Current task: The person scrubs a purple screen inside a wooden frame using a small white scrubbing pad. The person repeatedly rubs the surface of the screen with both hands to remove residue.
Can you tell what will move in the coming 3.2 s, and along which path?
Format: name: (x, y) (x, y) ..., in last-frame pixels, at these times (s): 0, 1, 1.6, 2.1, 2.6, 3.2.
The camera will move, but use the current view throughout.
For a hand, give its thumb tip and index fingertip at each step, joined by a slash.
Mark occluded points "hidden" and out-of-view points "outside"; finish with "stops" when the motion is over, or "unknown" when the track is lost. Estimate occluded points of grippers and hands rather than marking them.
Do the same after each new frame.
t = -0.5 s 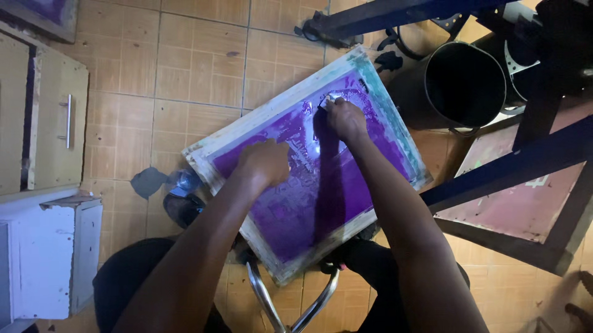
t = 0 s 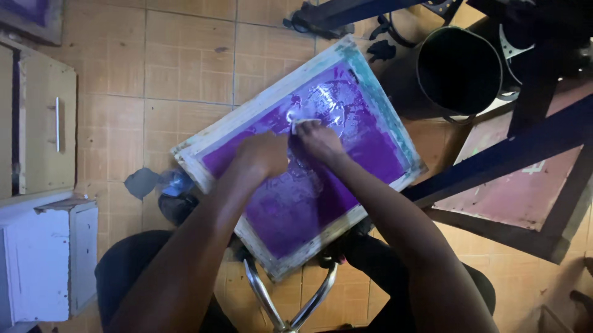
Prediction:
small white scrubbing pad: (302, 125) (344, 122) (363, 131) (364, 120) (348, 106) (349, 85)
left hand: (286, 156)/(281, 146) (318, 152)/(312, 138) (321, 153)/(317, 143) (297, 156)/(297, 150) (281, 162)/(280, 158) (273, 166)/(277, 162)
right hand: (309, 135)/(302, 128) (347, 139)/(342, 135) (366, 141)/(365, 136) (365, 125)/(369, 125) (347, 108)/(351, 103) (348, 86)/(353, 81)

